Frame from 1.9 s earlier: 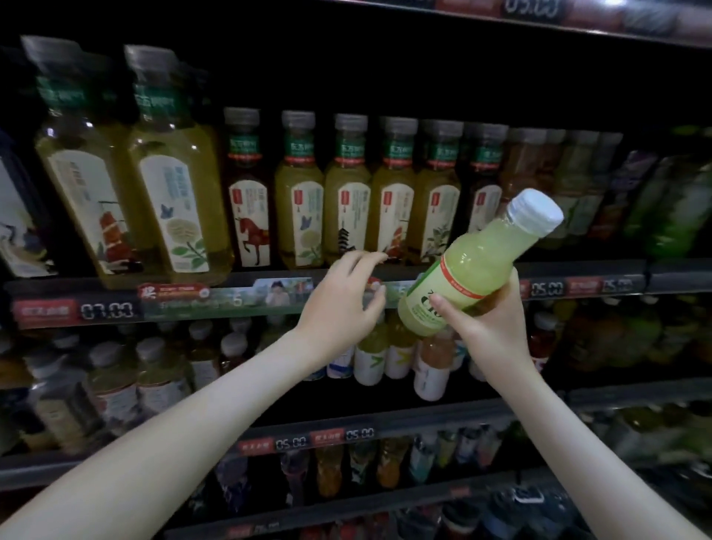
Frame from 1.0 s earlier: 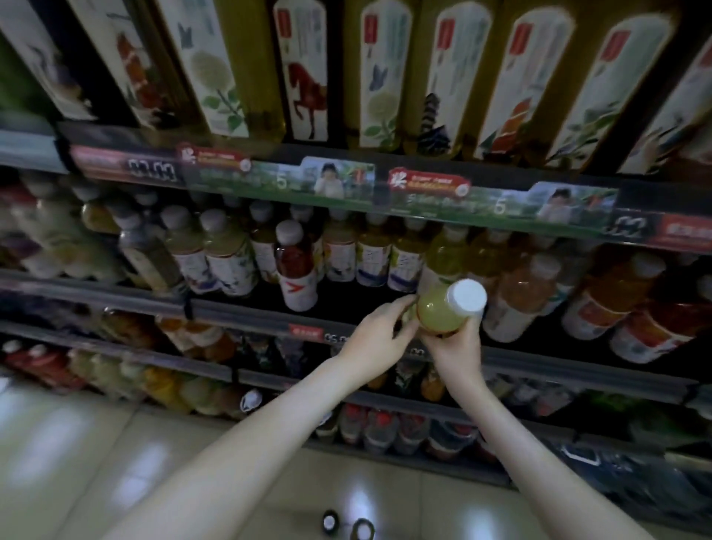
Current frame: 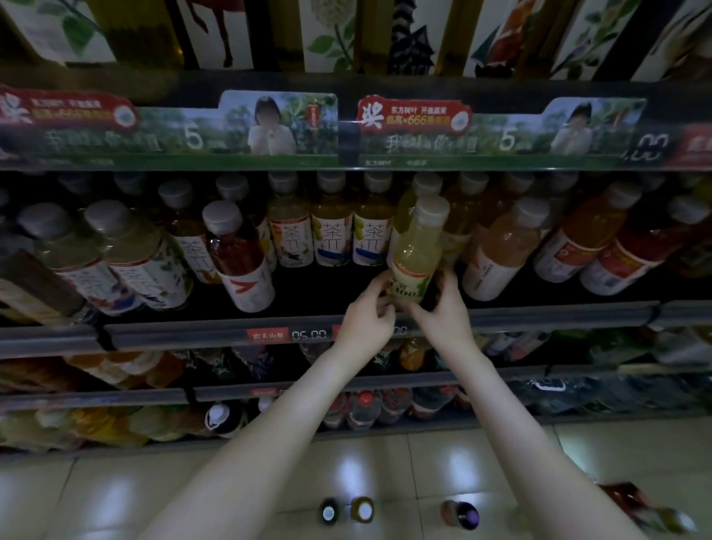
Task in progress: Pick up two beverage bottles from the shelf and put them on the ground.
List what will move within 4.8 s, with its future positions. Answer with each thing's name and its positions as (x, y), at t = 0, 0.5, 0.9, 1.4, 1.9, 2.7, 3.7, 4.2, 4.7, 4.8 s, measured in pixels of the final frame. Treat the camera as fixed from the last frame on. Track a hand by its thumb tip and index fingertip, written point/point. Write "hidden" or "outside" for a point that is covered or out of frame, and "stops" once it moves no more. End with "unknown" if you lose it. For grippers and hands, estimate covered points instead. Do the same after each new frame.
pale yellow-green C100 drink bottle: (417, 254) (486, 281) outside outside outside outside hidden hidden hidden hidden
left hand: (390, 305)/(391, 267) (454, 308)/(452, 261) outside outside outside (647, 387)/(658, 359) outside/(514, 534) outside outside outside
right hand: (402, 297)/(428, 261) (451, 306)/(470, 273) (705, 235)/outside outside outside outside outside outside outside outside

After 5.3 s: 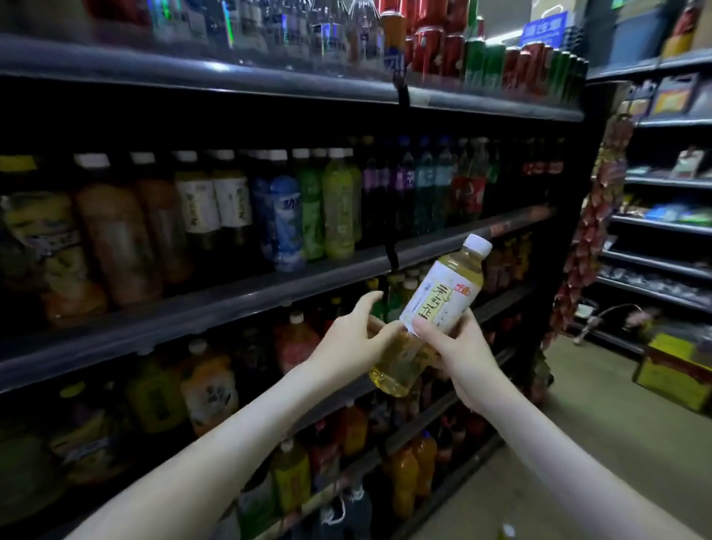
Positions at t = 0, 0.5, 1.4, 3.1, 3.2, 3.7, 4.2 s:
jasmine tea bottle with white label: (431, 316) (408, 225) (188, 210) hidden hidden hidden hidden
left hand: (402, 319)/(390, 291) (385, 272)/(365, 231) (220, 236)/(181, 235) outside outside outside outside
right hand: (410, 322)/(426, 301) (393, 244)/(399, 218) (269, 244)/(272, 186) outside outside outside outside

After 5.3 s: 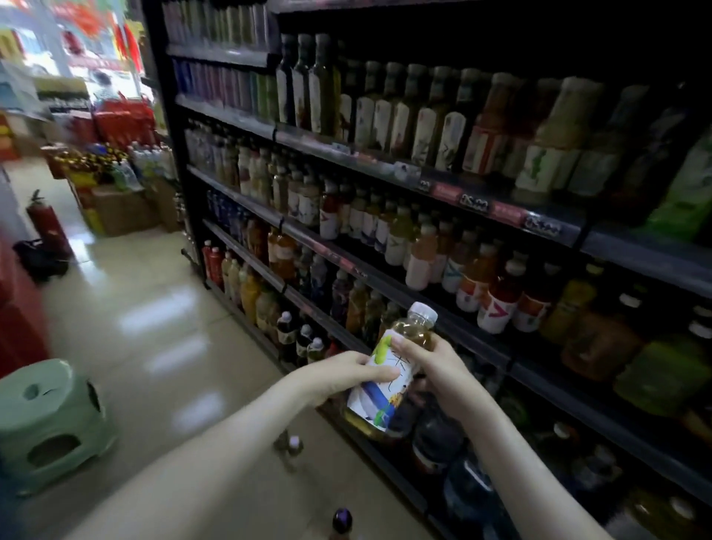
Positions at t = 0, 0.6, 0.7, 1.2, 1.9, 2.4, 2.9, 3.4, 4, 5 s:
tea bottle with white, blue and yellow label: (390, 372) (285, 236) (290, 228) (320, 225) (348, 233) (361, 235) (360, 227) stops
dark red vitamin water bottle: (329, 212) (329, 212) (329, 212) (329, 212) (333, 209) (335, 215) (321, 218) (321, 198) (354, 172) (461, 304)
left hand: (402, 376)/(396, 382) (268, 249)/(278, 235) (272, 242)/(282, 229) (301, 238)/(308, 223) (328, 196)/(335, 181) (323, 202)/(326, 197) (314, 193)/(314, 189) (309, 163)/(314, 152) (314, 158)/(341, 153) (402, 252)/(419, 238)
right hand: (390, 339)/(389, 339) (276, 215)/(288, 213) (275, 210)/(295, 207) (305, 214)/(322, 212) (334, 223)/(360, 226) (346, 227)/(368, 228) (346, 217)/(365, 214) (299, 190)/(316, 175) (323, 147)/(333, 149) (421, 264)/(446, 266)

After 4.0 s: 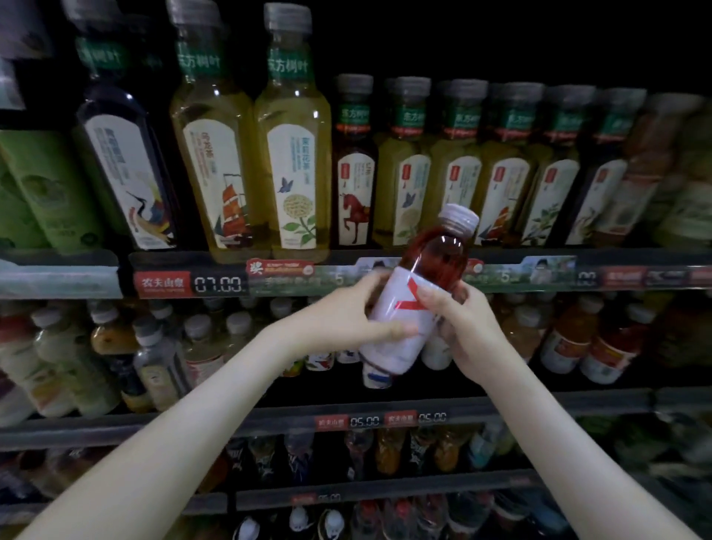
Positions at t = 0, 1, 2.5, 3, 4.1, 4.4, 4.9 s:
dark red vitamin water bottle: (417, 292) (673, 393) outside (640, 342) stops
left hand: (425, 330)/(401, 273) (581, 382)/(556, 341) (645, 340)/(623, 306) (641, 345)/(616, 309) (599, 452)/(592, 435) outside outside
right hand: (414, 292)/(405, 279) (654, 394)/(670, 373) outside (636, 342)/(633, 332) (630, 481)/(617, 458) outside outside

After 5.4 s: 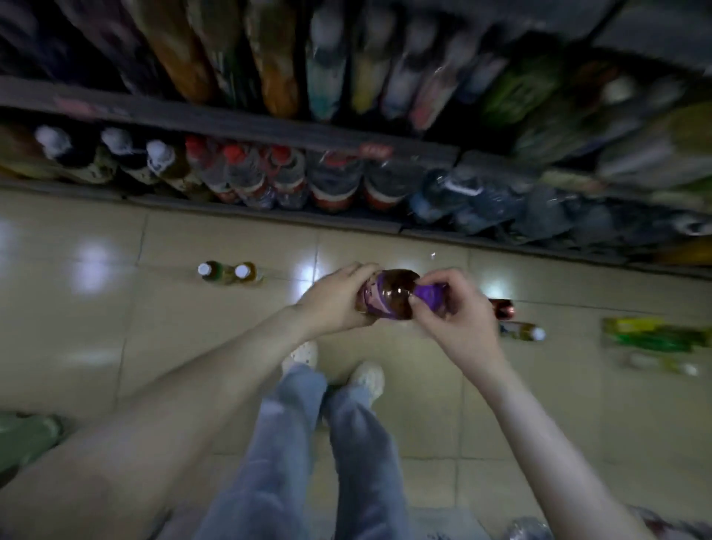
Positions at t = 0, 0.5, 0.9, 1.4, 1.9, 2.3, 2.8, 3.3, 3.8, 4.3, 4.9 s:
iced tea bottle with purple cap: (398, 294) outside hidden hidden hidden hidden hidden hidden hidden hidden hidden
left hand: (378, 321)/(380, 274) outside unknown
right hand: (408, 302)/(418, 282) outside unknown

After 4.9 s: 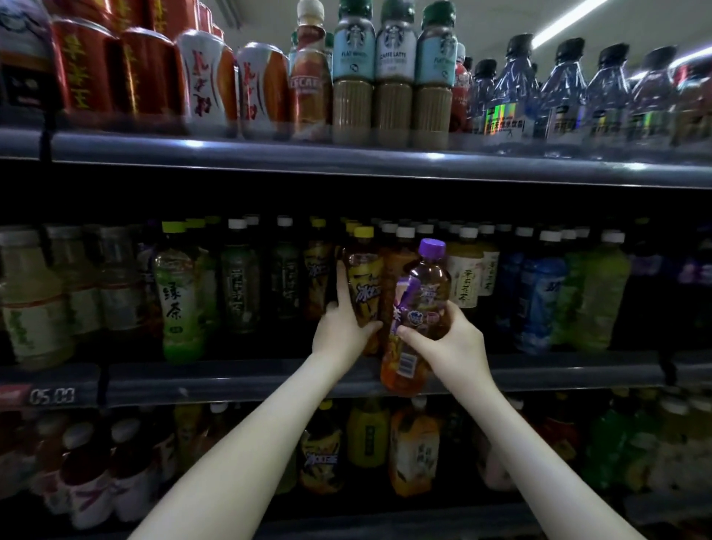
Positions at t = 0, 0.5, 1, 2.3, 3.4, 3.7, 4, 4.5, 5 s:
iced tea bottle with purple cap: (416, 317) (408, 318) (200, 289) (132, 278) hidden hidden hidden hidden hidden
left hand: (381, 317)/(336, 259) (367, 321)/(332, 258) (207, 333)/(192, 275) (140, 333)/(115, 298) outside outside outside outside outside
right hand: (399, 326)/(421, 299) (392, 326)/(409, 298) (177, 323)/(192, 285) (164, 339)/(191, 291) outside outside outside outside outside

